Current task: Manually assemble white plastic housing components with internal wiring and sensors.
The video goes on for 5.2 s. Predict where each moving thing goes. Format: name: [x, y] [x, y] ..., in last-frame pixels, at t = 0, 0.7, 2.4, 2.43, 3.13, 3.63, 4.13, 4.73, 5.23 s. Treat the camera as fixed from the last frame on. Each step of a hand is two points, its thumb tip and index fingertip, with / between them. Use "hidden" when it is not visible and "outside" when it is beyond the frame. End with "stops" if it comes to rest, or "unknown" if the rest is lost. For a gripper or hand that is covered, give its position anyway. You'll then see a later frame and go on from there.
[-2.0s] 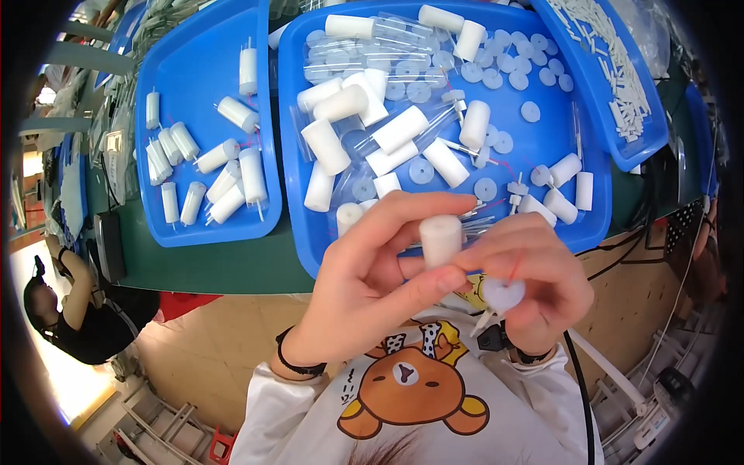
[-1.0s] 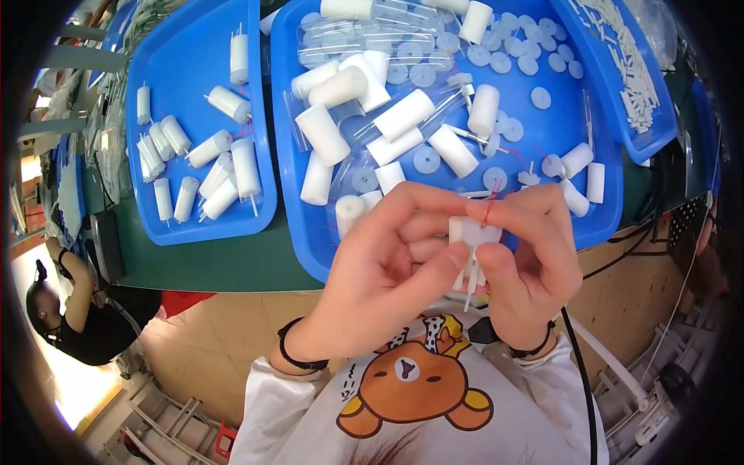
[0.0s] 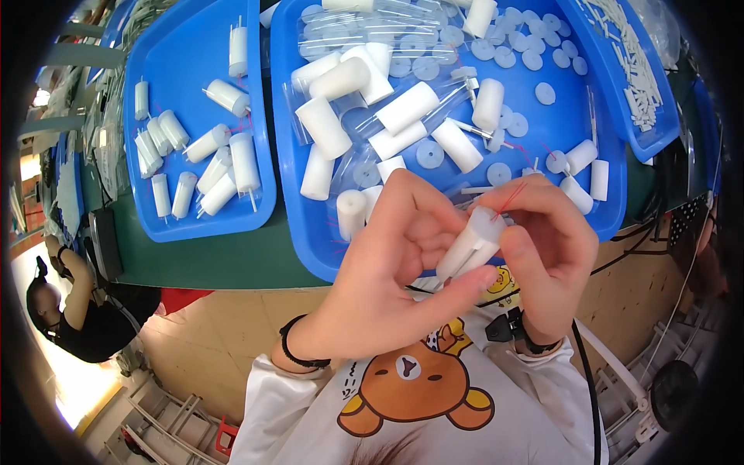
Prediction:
white foam cylinder: [467, 248] [497, 247] [527, 293] [530, 295] [504, 293] [506, 310] [498, 306] [488, 291] [480, 282]
translucent cap with red wire and rod: [487, 224] [542, 237] [569, 306] [571, 307] [541, 304] [540, 309] [542, 296] [501, 268] [484, 268]
clear plastic sleeve: hidden hidden [438, 226] [447, 243] [467, 285] [473, 315] [486, 309] [485, 297] [479, 285]
left hand: [483, 271]/[457, 223] [483, 280]/[477, 227] [413, 248]/[421, 203] [416, 255]/[427, 211] [460, 315]/[475, 259] [476, 340]/[475, 280] [483, 334]/[477, 297] [456, 279]/[512, 287] [471, 293]/[505, 269]
right hand: [498, 236]/[495, 198] [517, 267]/[522, 210] [492, 321]/[532, 275] [492, 322]/[534, 276] [471, 315]/[499, 279] [464, 345]/[491, 300] [491, 350]/[525, 258] [499, 308]/[523, 259] [482, 290]/[503, 268]

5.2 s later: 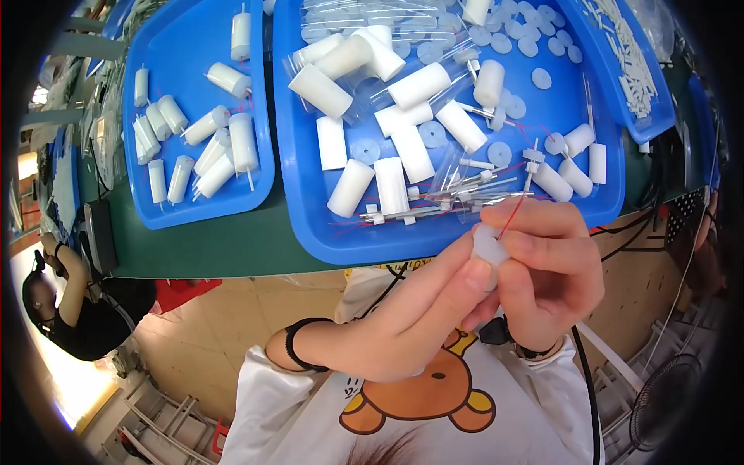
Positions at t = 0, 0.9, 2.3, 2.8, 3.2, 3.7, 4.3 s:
white foam cylinder: [486, 258] [481, 268] [464, 290] [448, 285] [447, 281] [440, 282] hidden
translucent cap with red wire and rod: [489, 243] [485, 254] [471, 277] [451, 270] [448, 267] hidden hidden
clear plastic sleeve: [485, 262] [480, 271] [462, 295] [448, 287] [447, 283] hidden hidden
left hand: [477, 269]/[509, 247] [469, 263]/[508, 248] [454, 282]/[495, 265] [451, 290]/[470, 299] [446, 287]/[459, 304] [440, 287]/[450, 302] [451, 323]/[462, 303]
right hand: [488, 267]/[510, 239] [490, 274]/[504, 257] [475, 313]/[484, 290] [451, 333]/[436, 280] [429, 320]/[415, 273] [416, 298]/[403, 270] [427, 295]/[419, 307]

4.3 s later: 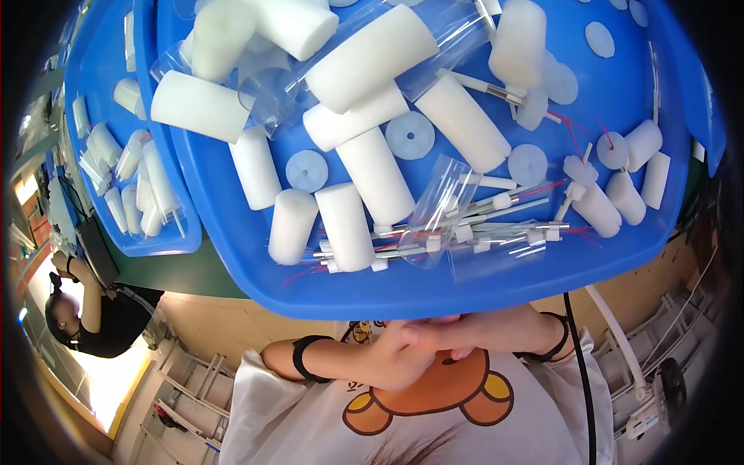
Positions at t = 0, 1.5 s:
left hand: [443, 337]/[457, 320] [445, 315]/[457, 306]
right hand: [408, 331]/[405, 329] [413, 327]/[419, 272]

